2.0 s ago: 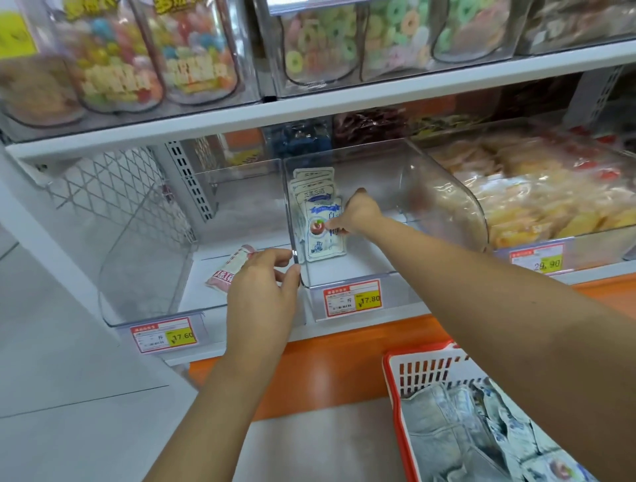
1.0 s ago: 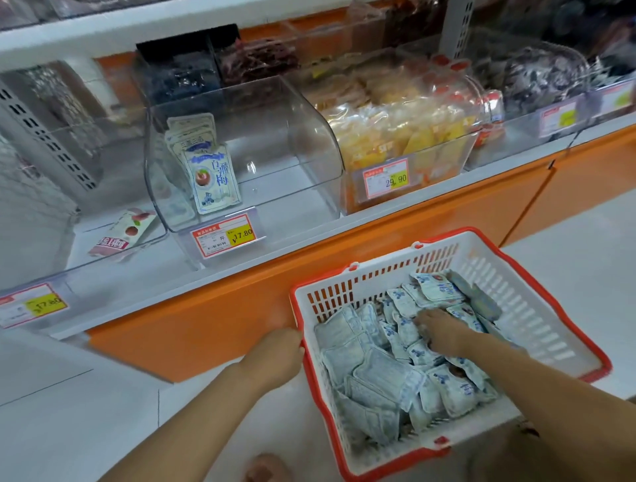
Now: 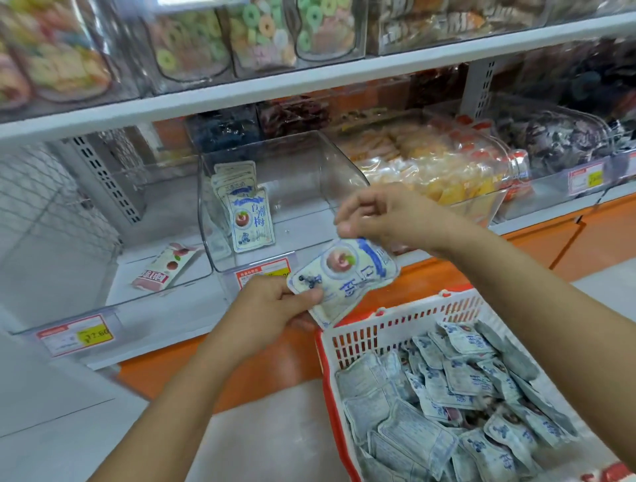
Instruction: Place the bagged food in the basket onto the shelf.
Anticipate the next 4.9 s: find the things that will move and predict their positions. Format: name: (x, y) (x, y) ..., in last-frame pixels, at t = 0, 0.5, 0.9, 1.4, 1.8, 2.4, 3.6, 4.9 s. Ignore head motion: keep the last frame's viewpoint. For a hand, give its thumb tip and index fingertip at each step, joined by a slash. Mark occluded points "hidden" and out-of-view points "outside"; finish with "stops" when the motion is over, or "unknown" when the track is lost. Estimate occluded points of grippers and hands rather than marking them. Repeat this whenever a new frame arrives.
white and blue plum snack pouch: (343, 275) (213, 190) (246, 222) (241, 218) (242, 218) (243, 223) stops
left hand: (321, 295)/(330, 295) (205, 227)/(215, 237) (214, 235)/(206, 235) (214, 235)/(206, 232) (213, 235)/(206, 233) (230, 240)/(230, 239) (341, 379)/(333, 394) (219, 218)/(207, 205)
right hand: (337, 232)/(339, 228) (235, 195)/(234, 196) (258, 225)/(265, 222) (244, 239)/(264, 202) (243, 239)/(264, 203) (259, 204)/(270, 204) (435, 391)/(434, 363) (266, 196)/(264, 188)

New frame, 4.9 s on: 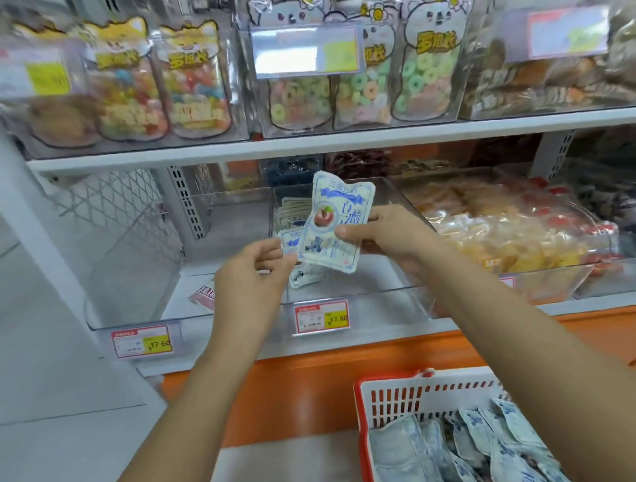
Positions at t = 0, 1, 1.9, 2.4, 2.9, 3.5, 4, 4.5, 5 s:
white and blue plum snack pouch: (337, 222) (304, 255) (304, 255) (304, 255) (304, 255) hidden hidden hidden hidden
white and blue plum snack pouch: hidden hidden hidden (426, 376) (348, 234) (305, 263) (304, 258) stops
white and blue plum snack pouch: outside outside outside outside outside outside outside outside (435, 471)
left hand: (293, 253)/(283, 239) (294, 278)/(283, 254) (387, 457)/(380, 473) (426, 376)/(427, 379) (314, 257)/(308, 246) (271, 276)/(278, 272) (331, 308)/(337, 319) outside (389, 453)/(379, 481)
right hand: (337, 238)/(334, 229) (338, 245)/(351, 257) outside/(470, 467) (435, 388)/(425, 344) (346, 239)/(341, 234) (306, 271)/(322, 267) (337, 277)/(357, 283) outside (434, 469)/(466, 474)

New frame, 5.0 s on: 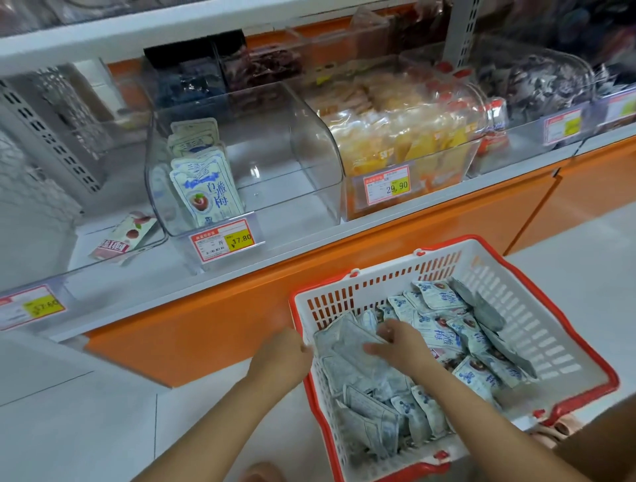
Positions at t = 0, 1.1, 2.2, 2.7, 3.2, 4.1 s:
white and blue plum snack pouch: (360, 347) (250, 201) (211, 198) stops
white and blue plum snack pouch: hidden hidden hidden (352, 366) (352, 369) (281, 252)
left hand: (315, 344)/(308, 367) (237, 188)/(244, 187) (168, 219)/(154, 183) (305, 344)/(307, 355) (310, 358)/(314, 357) (305, 279)/(301, 254)
right hand: (361, 346)/(385, 343) (259, 220)/(246, 199) (231, 180)/(264, 181) (396, 312)/(412, 325) (363, 367)/(373, 374) (317, 264)/(309, 252)

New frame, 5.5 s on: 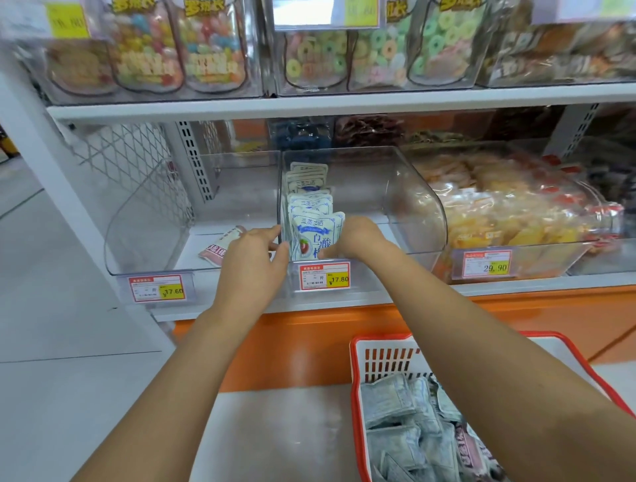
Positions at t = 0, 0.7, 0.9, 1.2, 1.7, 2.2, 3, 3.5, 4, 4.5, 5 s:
white and blue plum snack pouch: (387, 399) (387, 399) (387, 399) (387, 399) (381, 402) (395, 400) (354, 198) (316, 244) (311, 244) stops
left hand: (283, 238)/(280, 219) (289, 241)/(292, 238) (338, 293)/(329, 310) (359, 379)/(363, 382) (357, 395)/(362, 408) (357, 373)/(367, 377) (285, 245)/(285, 225) (293, 245)/(300, 242) (360, 345)/(352, 361) (360, 404)/(356, 413) (359, 406)/(358, 412)
right hand: (307, 256)/(327, 239) (343, 237)/(347, 232) (353, 242)/(370, 251) (383, 354)/(391, 365) (405, 412)/(383, 374) (404, 412)/(422, 418) (351, 226)/(352, 206) (330, 257)/(348, 251) (384, 309)/(409, 334) (387, 400)/(373, 383) (400, 401)/(390, 389)

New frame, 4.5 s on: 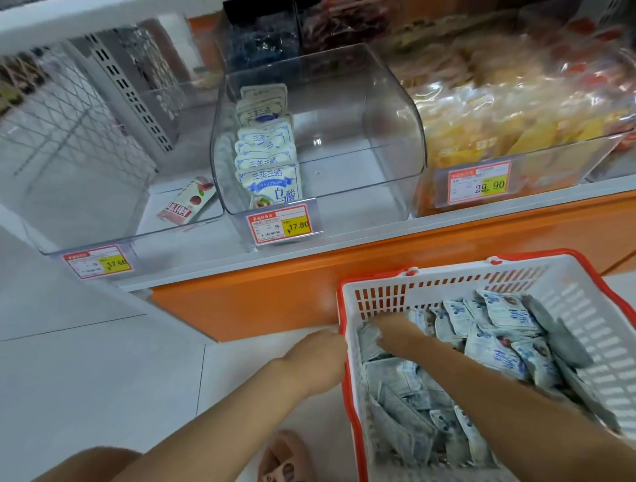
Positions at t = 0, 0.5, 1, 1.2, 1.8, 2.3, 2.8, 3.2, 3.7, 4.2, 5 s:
white and blue plum snack pouch: (374, 340) (386, 337) (375, 313) (351, 296) (276, 144) (264, 195) stops
white and blue plum snack pouch: hidden hidden (385, 356) (385, 356) (385, 356) (385, 356) (385, 356) (380, 345) (386, 336) (388, 332) (333, 96)
left hand: (342, 350)/(340, 358) (341, 353)/(343, 357) (357, 321)/(330, 336) (351, 283)/(342, 293) (218, 210)/(214, 184) (222, 207)/(226, 177) (298, 275)/(294, 292) (333, 355)/(345, 346) (340, 346)/(345, 347) (375, 308)/(366, 310) (289, 171)/(281, 141)
right hand: (383, 336)/(369, 320) (396, 336)/(386, 325) (397, 311)/(375, 313) (376, 294)/(359, 288) (297, 155)/(300, 151) (302, 198)/(313, 197) (343, 189)/(360, 201) (389, 359)/(389, 324) (402, 335)/(394, 334) (416, 345)/(401, 328) (334, 110)/(347, 104)

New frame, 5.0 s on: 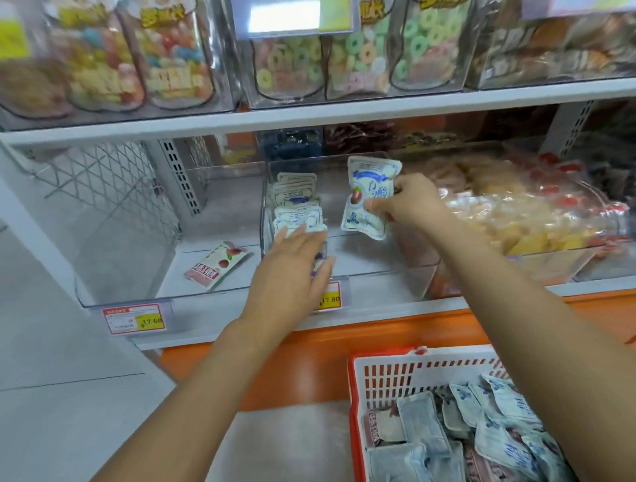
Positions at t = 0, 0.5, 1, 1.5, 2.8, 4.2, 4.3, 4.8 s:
white and blue plum snack pouch: (369, 196) (340, 200) (330, 192) (331, 196) (328, 188) stops
white and blue plum snack pouch: hidden hidden hidden hidden hidden (336, 266) (332, 239) (347, 193)
left hand: (330, 252)/(323, 226) (270, 231)/(269, 211) (269, 234)/(273, 219) (271, 236)/(273, 213) (371, 452)/(362, 466) (331, 243)/(326, 230) (307, 229)/(305, 216) (268, 238)/(276, 230)
right hand: (365, 204)/(375, 200) (341, 196)/(350, 194) (332, 197)/(338, 195) (343, 193)/(354, 189) outside (336, 295)/(333, 283) (334, 263)/(333, 252) (345, 206)/(354, 201)

